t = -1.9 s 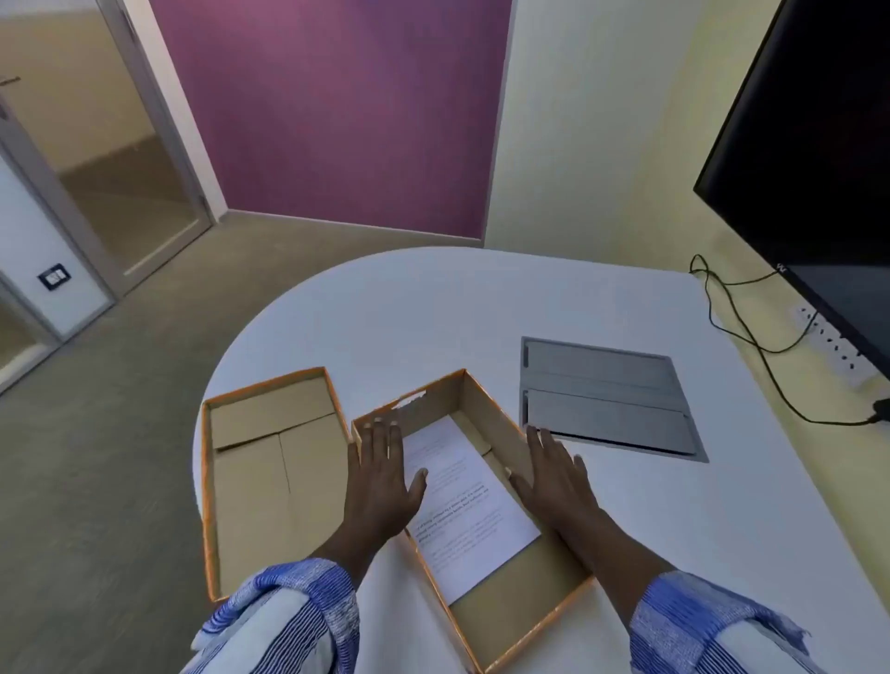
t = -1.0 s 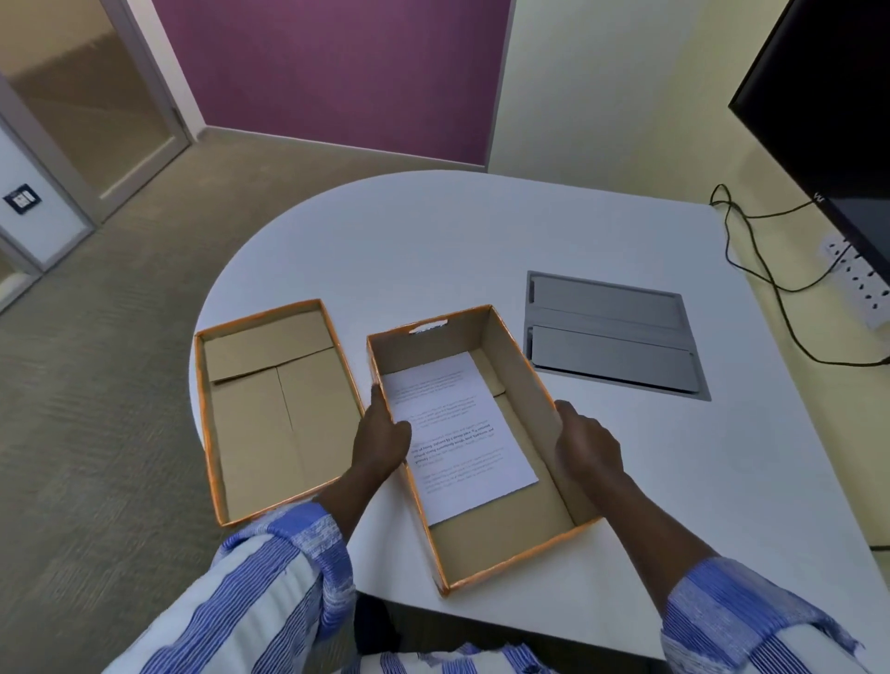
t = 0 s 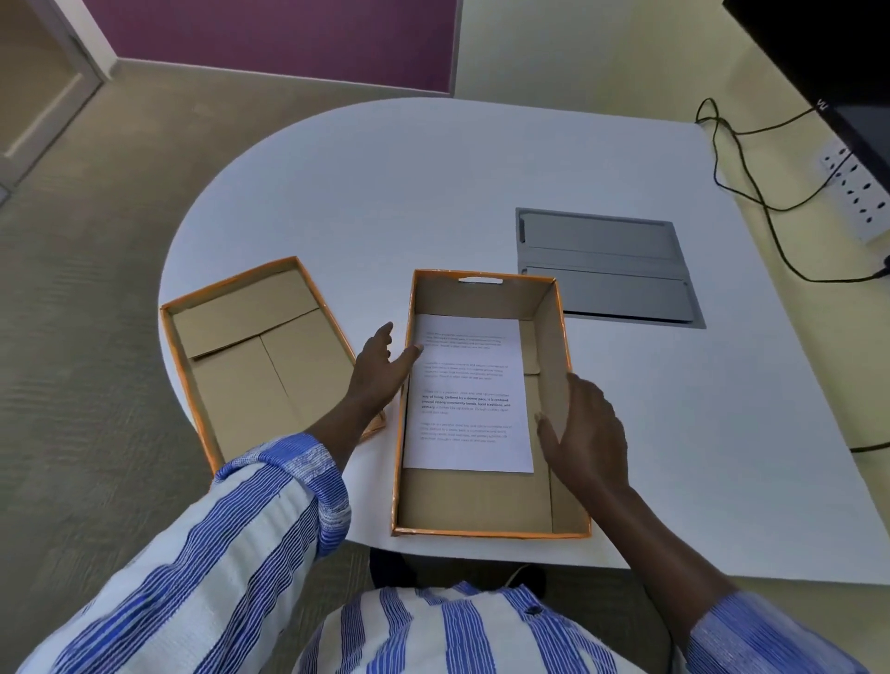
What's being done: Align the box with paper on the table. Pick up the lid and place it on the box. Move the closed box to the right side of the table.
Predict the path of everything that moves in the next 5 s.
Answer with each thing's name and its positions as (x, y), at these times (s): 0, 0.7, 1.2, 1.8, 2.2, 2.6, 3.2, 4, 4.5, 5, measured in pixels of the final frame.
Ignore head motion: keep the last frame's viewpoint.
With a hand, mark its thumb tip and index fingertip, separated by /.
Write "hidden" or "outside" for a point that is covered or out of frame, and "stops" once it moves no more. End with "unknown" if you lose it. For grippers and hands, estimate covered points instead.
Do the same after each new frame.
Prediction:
orange cardboard box with paper: (489, 406) (511, 463) stops
orange box lid: (264, 364) (264, 364) (270, 375) (217, 250) (362, 184) (445, 186) (478, 252) (501, 373) (487, 402) (484, 404)
left hand: (416, 344)/(388, 322) (252, 400)/(225, 394) (221, 457)/(222, 462) (124, 325)/(143, 345) (217, 243)/(226, 258) (300, 243)/(325, 260) (316, 276)/(329, 277) (445, 329)/(410, 319) (430, 366)/(396, 365) (423, 372)/(401, 389)
right hand: (538, 418)/(570, 380) (310, 394)/(328, 341) (309, 428)/(335, 377) (288, 327)/(325, 270) (500, 174)/(452, 89) (531, 147)/(532, 93) (502, 129)/(496, 131) (572, 325)/(574, 346) (545, 357)/(553, 366) (538, 358)/(551, 371)

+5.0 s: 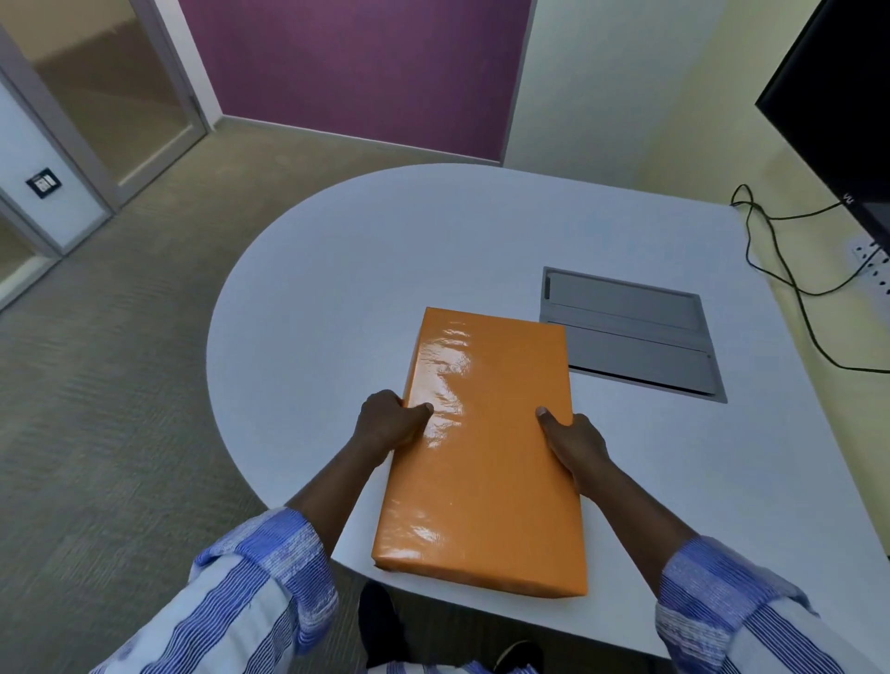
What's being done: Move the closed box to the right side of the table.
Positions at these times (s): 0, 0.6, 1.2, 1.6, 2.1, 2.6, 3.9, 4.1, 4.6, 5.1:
orange cardboard box with paper: (481, 486) (481, 486) (481, 486) (481, 486) (481, 486) (494, 463) (508, 426) (593, 430) (858, 498) outside
orange box lid: (487, 445) (491, 433) (491, 433) (493, 438) (490, 444) (489, 437) (514, 435) (575, 431) (769, 487) (836, 528)
left hand: (431, 403)/(409, 417) (433, 382)/(412, 400) (419, 458)/(383, 488) (419, 499)/(388, 523) (434, 533)/(394, 521) (447, 404)/(412, 418) (450, 416)/(450, 412) (518, 425)/(506, 403) (717, 479)/(676, 448) (807, 522)/(741, 487)
right hand: (542, 404)/(556, 420) (552, 386)/(559, 416) (547, 464)/(562, 486) (539, 515)/(561, 523) (535, 541)/(558, 511) (542, 409)/(546, 438) (572, 423)/(567, 431) (642, 411)/(629, 422) (856, 467)/(852, 460) outside

